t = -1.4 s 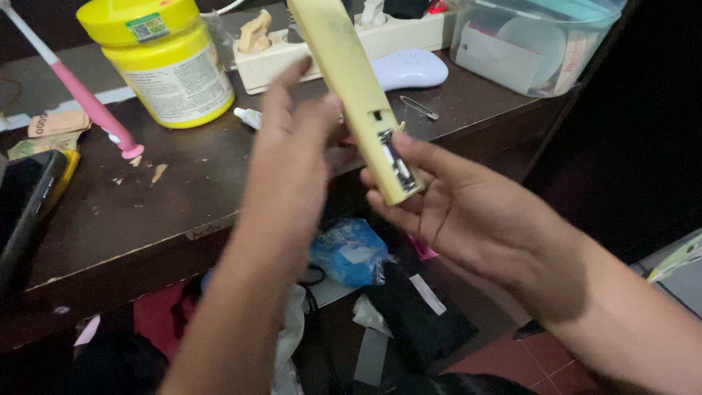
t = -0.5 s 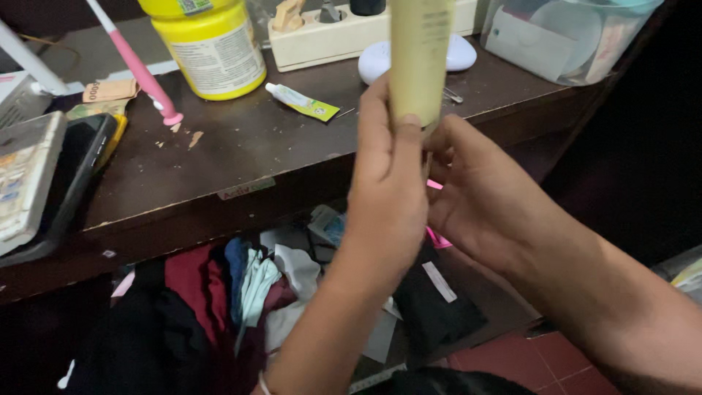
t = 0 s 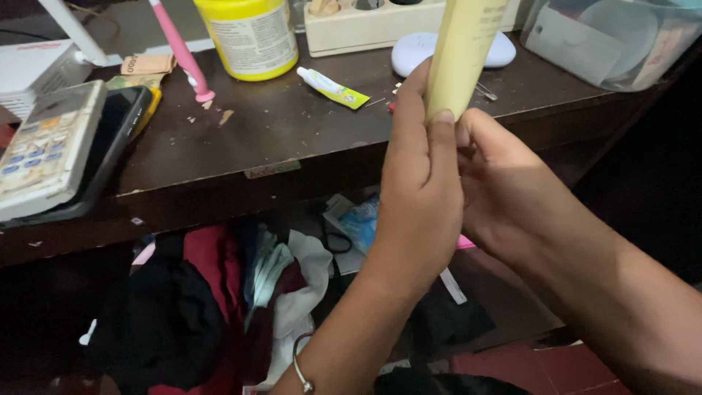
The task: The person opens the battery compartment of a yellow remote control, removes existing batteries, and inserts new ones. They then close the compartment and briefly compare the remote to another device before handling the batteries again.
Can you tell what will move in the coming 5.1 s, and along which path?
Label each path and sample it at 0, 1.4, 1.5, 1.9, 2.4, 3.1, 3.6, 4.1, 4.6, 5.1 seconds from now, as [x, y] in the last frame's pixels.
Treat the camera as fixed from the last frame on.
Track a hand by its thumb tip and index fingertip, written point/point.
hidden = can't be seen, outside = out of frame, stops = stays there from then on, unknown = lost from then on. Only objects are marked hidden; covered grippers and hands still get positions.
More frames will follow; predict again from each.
yellow remote control: [458, 71] [346, 11] [341, 12] outside outside outside [284, 34] [308, 219] outside outside
black AAA battery: hidden hidden hidden hidden [359, 65] [366, 69] [357, 111] [405, 274] outside outside
black AAA battery: hidden hidden hidden hidden [349, 66] [356, 70] [348, 113] [397, 231] outside outside
left hand: [444, 109]/[443, 51] [341, 64]/[329, 3] [339, 45]/outside [350, 46]/outside [329, 18]/outside [330, 25]/outside [364, 122]/[277, 53] [418, 248]/[311, 225] outside outside
right hand: [448, 117]/[429, 142] [357, 56]/[344, 75] [362, 52]/[349, 78] [373, 37]/[364, 62] [365, 35]/[343, 42] [368, 21]/[342, 35] [373, 95]/[350, 102] [421, 279]/[407, 245] outside outside

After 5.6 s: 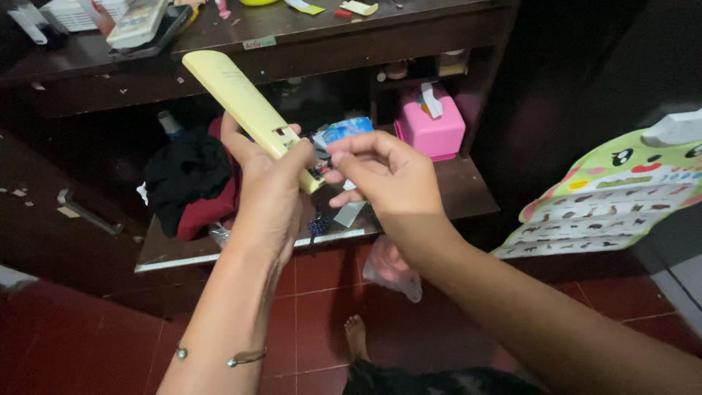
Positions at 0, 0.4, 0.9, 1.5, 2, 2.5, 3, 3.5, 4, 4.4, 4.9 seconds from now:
yellow remote control: [252, 115] [231, 82] [233, 0] outside outside outside outside outside outside outside outside
black AAA battery: [327, 165] [338, 133] [311, 12] outside outside outside stops
black AAA battery: [315, 172] [290, 133] [280, 50] [263, 12] [253, 4] outside outside outside outside outside outside
left hand: [310, 151]/[241, 101] [277, 108]/[222, 69] [267, 27]/outside outside outside outside outside outside outside outside outside
right hand: [342, 158]/[334, 152] [346, 144]/[339, 126] [317, 21]/[317, 5] outside outside outside outside outside outside outside outside

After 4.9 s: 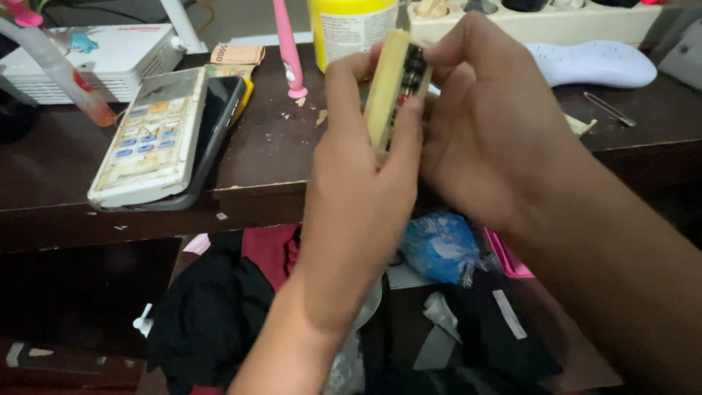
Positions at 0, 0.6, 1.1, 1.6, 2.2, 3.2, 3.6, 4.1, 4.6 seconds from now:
yellow remote control: [389, 99] [274, 132] [194, 159] [204, 132] [188, 120] [243, 119] [225, 112] [253, 112] [299, 102]
black AAA battery: [408, 83] [280, 111] [195, 142] [207, 113] [193, 95] [253, 99] [245, 107] [278, 96] [360, 130]
left hand: [417, 97]/[386, 49] [292, 133]/[206, 31] [219, 150]/[106, 57] [217, 131]/[99, 27] [213, 122]/[115, 33] [264, 132]/[192, 41] [253, 115]/[175, 33] [281, 121]/[205, 42] [310, 164]/[263, 49]
right hand: [441, 45]/[373, 57] [296, 57]/[262, 54] [211, 83]/[187, 86] [234, 67]/[198, 80] [222, 57]/[201, 60] [271, 60]/[200, 54] [253, 69]/[212, 46] [282, 99]/[277, 55] [363, 140]/[370, 121]

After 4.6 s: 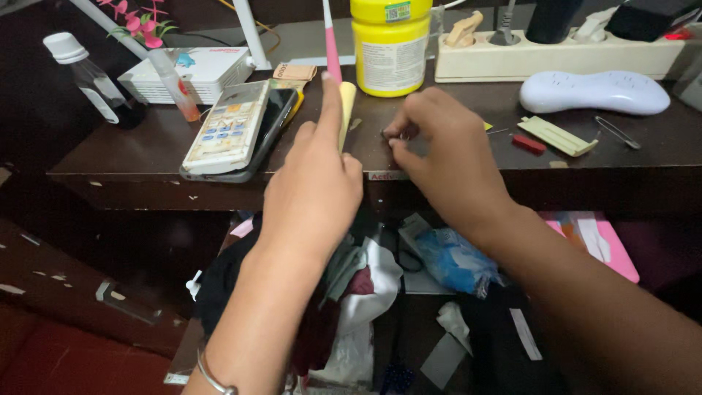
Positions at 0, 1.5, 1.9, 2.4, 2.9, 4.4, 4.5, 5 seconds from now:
yellow remote control: [347, 112] [354, 159] [375, 192] [375, 187] [358, 186] [358, 141] [340, 140] [350, 146]
black AAA battery: [391, 135] [409, 139] [409, 139] [409, 139] [409, 139] [409, 139] [409, 139] [400, 132]
left hand: [350, 160]/[324, 73] [297, 114]/[353, 96] [330, 128]/[400, 145] [355, 143]/[381, 132] [342, 147]/[361, 122] [331, 120]/[343, 88] [317, 117]/[328, 95] [328, 118]/[334, 89]
right hand: [394, 144]/[400, 129] [390, 257]/[391, 233] [395, 296]/[390, 282] [390, 295]/[390, 280] [370, 298]/[377, 283] [411, 203]/[404, 167] [452, 163]/[435, 147] [408, 139]/[407, 124]

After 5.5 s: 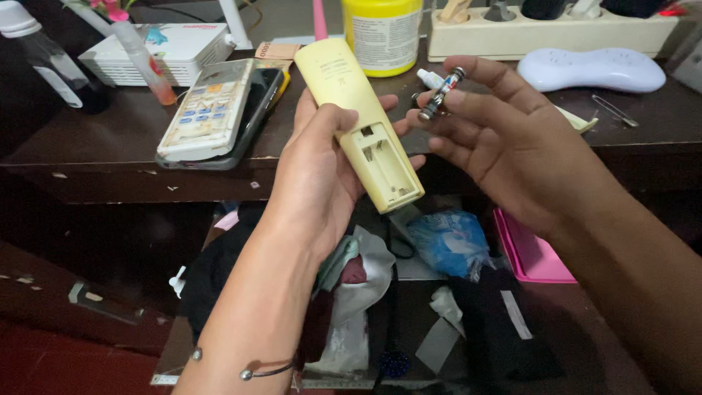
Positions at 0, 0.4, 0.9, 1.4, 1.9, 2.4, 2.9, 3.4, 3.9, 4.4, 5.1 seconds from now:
yellow remote control: [360, 124] [370, 118] [380, 116] [385, 111] [387, 111] [389, 100] [383, 101] [371, 103] [330, 97] [169, 122] [164, 159]
black AAA battery: [441, 93] [434, 124] [426, 141] [422, 143] [415, 140] [406, 149] [400, 156] [391, 158] [359, 160] [233, 184] [224, 197]
worn white remote control: [208, 109] [208, 109] [208, 109] [208, 109] [208, 109] [208, 109] [208, 109] [208, 109] [208, 109] [208, 109] [230, 89]
left hand: [349, 118]/[352, 68] [362, 113]/[362, 71] [375, 104]/[378, 90] [373, 99]/[378, 96] [374, 120]/[387, 92] [381, 107]/[389, 77] [399, 127]/[382, 79] [392, 132]/[376, 81] [359, 133]/[332, 64] [210, 156]/[163, 89] [200, 179]/[151, 135]
right hand: [456, 99]/[445, 69] [442, 127]/[445, 82] [433, 152]/[433, 108] [430, 152]/[440, 114] [428, 147]/[438, 117] [410, 158]/[411, 122] [406, 158]/[402, 131] [398, 153]/[389, 133] [380, 139]/[361, 128] [255, 164]/[214, 96] [264, 135]/[260, 50]

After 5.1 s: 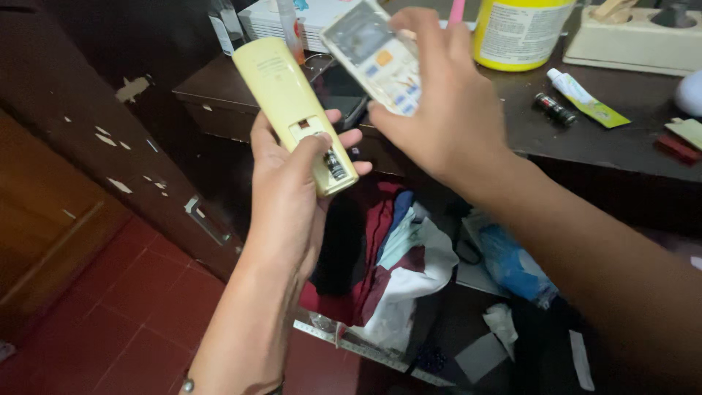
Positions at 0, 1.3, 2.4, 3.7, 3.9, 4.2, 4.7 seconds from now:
yellow remote control: [296, 115] [299, 129] [325, 108] [426, 172] [429, 164] [381, 159] [290, 160]
black AAA battery: [332, 160] [343, 190] [369, 185] hidden hidden hidden hidden
worn white remote control: [378, 60] [438, 174] [448, 173] [550, 142] [557, 132] [484, 92] [341, 55]
left hand: [322, 138]/[289, 93] [367, 143]/[289, 110] [393, 148]/[301, 86] [424, 153]/[411, 130] [428, 146]/[415, 124] [370, 135]/[366, 122] [272, 136]/[271, 124]
right hand: [380, 112]/[402, 30] [386, 237]/[436, 125] [397, 231]/[456, 127] [471, 207]/[562, 104] [476, 198]/[570, 93] [426, 149]/[475, 34] [326, 67]/[351, 35]

